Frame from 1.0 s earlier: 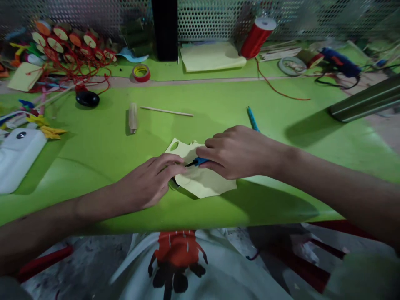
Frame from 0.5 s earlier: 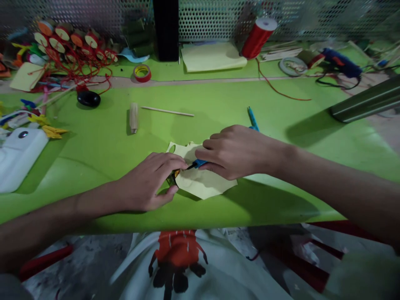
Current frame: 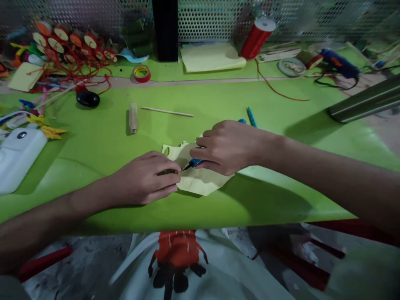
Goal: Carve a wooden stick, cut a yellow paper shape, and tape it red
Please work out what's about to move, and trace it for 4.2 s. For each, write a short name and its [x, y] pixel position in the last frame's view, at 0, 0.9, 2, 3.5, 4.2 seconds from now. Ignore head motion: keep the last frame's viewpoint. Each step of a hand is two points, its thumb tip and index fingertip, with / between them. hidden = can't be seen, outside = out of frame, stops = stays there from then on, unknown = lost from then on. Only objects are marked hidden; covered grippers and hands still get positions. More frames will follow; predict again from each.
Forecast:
yellow paper sheet with scalloped edges: [199, 171] [196, 157] [196, 155] [188, 148] [189, 147]
blue utility knife: [198, 162] [199, 169] [203, 169] [198, 163] [205, 164]
red and yellow matchbox: [171, 173] [176, 178] hidden [178, 178] [178, 179]
right hand: [196, 163]/[197, 155] [210, 164]/[207, 164] [207, 168]/[213, 165] [198, 163]/[202, 156] [204, 164]/[209, 159]

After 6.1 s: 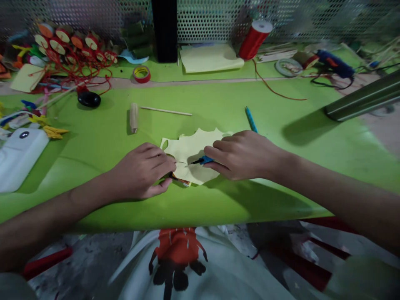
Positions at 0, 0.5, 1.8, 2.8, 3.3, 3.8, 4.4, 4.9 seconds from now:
yellow paper sheet with scalloped edges: [195, 152] [201, 160] [185, 147] [185, 146] [184, 145] [184, 145] [183, 144] [178, 145]
blue utility knife: [207, 160] [217, 158] [220, 159] [201, 165] [201, 168] [203, 172] [205, 167] [205, 168]
thin wooden stick: [166, 111] [166, 111] [166, 111] [166, 111] [166, 111] [166, 111] [166, 111] [148, 109]
red and yellow matchbox: [181, 181] [182, 178] [191, 180] [192, 180] [192, 180] [192, 180] [194, 176] [196, 174]
left hand: [171, 175]/[171, 171] [164, 171]/[180, 169] [174, 183]/[183, 175] [175, 186]/[182, 177] [175, 184]/[183, 176] [174, 184]/[182, 177] [178, 181]/[186, 175] [177, 181]/[187, 173]
right hand: [205, 162]/[212, 155] [204, 175]/[216, 158] [211, 170]/[208, 156] [207, 167]/[209, 164] [210, 173]/[212, 170] [215, 179]/[214, 180] [211, 170]/[213, 168] [211, 171]/[216, 170]

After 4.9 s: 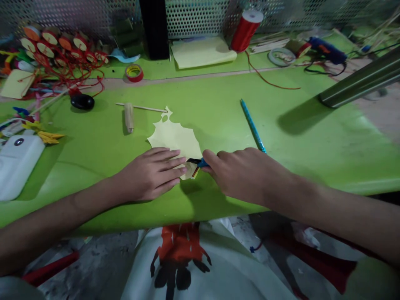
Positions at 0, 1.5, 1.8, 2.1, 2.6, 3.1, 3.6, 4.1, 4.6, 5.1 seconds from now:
yellow paper sheet with scalloped edges: [175, 142] [169, 140] [168, 142] [169, 142] [169, 143] [168, 144] [166, 144] [163, 156] [184, 122] [191, 117]
blue utility knife: [204, 163] [206, 160] [206, 164] [206, 166] [209, 171] [215, 175] [208, 113] [219, 107] stops
small round yellow paper cutout: hidden hidden hidden hidden hidden hidden hidden [163, 138] [170, 154] [172, 156]
thin wooden stick: [142, 107] [133, 81] stops
red and yellow matchbox: [194, 170] [194, 165] [187, 165] stops
left hand: [176, 178]/[185, 170] [178, 176]/[190, 166] [181, 181]/[190, 164] [182, 182]/[191, 165] [181, 181]/[193, 166] [181, 182]/[192, 166] [179, 169]/[183, 169] [156, 140]/[156, 139] [163, 158]/[165, 148] [167, 157]/[167, 152]
right hand: [210, 166]/[215, 164] [213, 163]/[219, 164] [220, 168]/[219, 171] [222, 171]/[221, 178] [223, 179]/[222, 184] [220, 180]/[227, 186] [206, 115]/[210, 115] [175, 166]/[166, 142] [196, 122]/[199, 121] [122, 126]/[131, 120]

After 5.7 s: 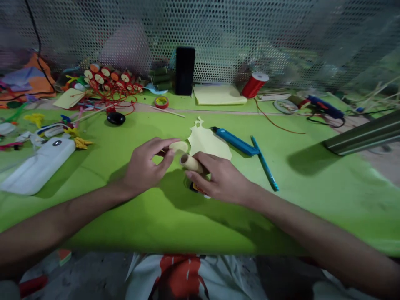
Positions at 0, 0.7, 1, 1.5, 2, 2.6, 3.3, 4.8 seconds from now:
small round yellow paper cutout: [179, 147] [187, 160] [187, 163] [187, 163] [186, 163] [187, 164] [190, 167] [190, 166]
short bamboo tube: [193, 164] [186, 170] [191, 173] [190, 172] [190, 172] [190, 173] hidden hidden
left hand: [176, 151]/[180, 142] [177, 168]/[198, 162] [176, 171]/[200, 165] [176, 172]/[199, 164] [174, 171]/[195, 162] [176, 172]/[192, 164] [177, 174]/[191, 168] [179, 172]/[195, 169]
right hand: [187, 172]/[196, 171] [174, 174]/[185, 177] [173, 176]/[181, 176] [173, 177]/[181, 176] [174, 178]/[181, 176] [175, 176]/[180, 175] [183, 177]/[174, 152] [187, 173]/[178, 156]

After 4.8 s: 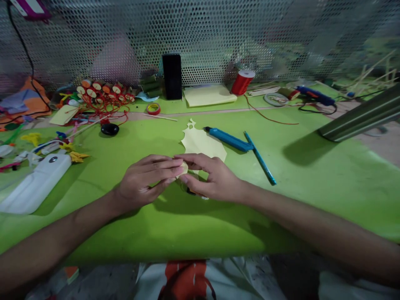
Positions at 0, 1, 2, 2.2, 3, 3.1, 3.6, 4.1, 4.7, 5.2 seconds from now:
red tape roll: [153, 109] [153, 109] [153, 109] [153, 110] [192, 146] [199, 153] [198, 163] [191, 164] [190, 166] [190, 153]
left hand: [173, 176]/[188, 171] [176, 177]/[183, 174] [178, 180]/[188, 170] [177, 180]/[187, 170] [177, 178]/[186, 169] [176, 178]/[185, 168] [177, 180]/[187, 170] [177, 181]/[189, 173] [176, 179]/[188, 169] [177, 180]/[188, 161]
right hand: [180, 176]/[171, 161] [180, 179]/[173, 160] [176, 135]/[174, 129] [158, 116]/[157, 108] [187, 135]/[195, 146] [197, 143]/[205, 154] [197, 154]/[195, 158] [199, 164]/[190, 162] [197, 176]/[188, 167] [194, 174]/[188, 166]

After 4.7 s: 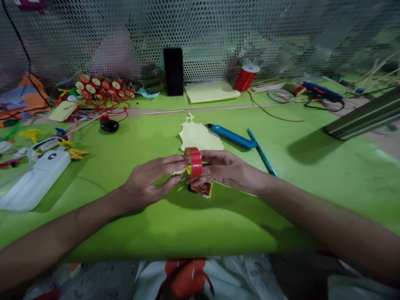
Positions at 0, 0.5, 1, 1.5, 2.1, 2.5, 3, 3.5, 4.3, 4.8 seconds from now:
small round yellow paper cutout: [179, 171] [179, 168] [176, 164] [176, 165] [177, 166] [168, 155] [175, 155] hidden hidden hidden
short bamboo tube: hidden [183, 176] hidden hidden hidden hidden hidden [167, 160] stops
red tape roll: [193, 163] [193, 150] [195, 146] [204, 152] [203, 164] [203, 155] [198, 149] [193, 163] [191, 174] [191, 172]
left hand: [177, 177]/[190, 167] [178, 178]/[190, 159] [175, 174]/[184, 154] [176, 174]/[184, 154] [177, 176]/[183, 154] [170, 164]/[175, 143] [168, 168]/[183, 156] [176, 171]/[177, 145] [182, 189]/[186, 176] [181, 186]/[182, 175]
right hand: [199, 174]/[189, 165] [196, 172]/[190, 164] [198, 165]/[194, 158] [195, 169]/[203, 162] [205, 173]/[211, 172] [199, 170]/[197, 157] [197, 164]/[200, 160] [200, 174]/[200, 175] [195, 180]/[189, 175] [193, 181]/[189, 173]

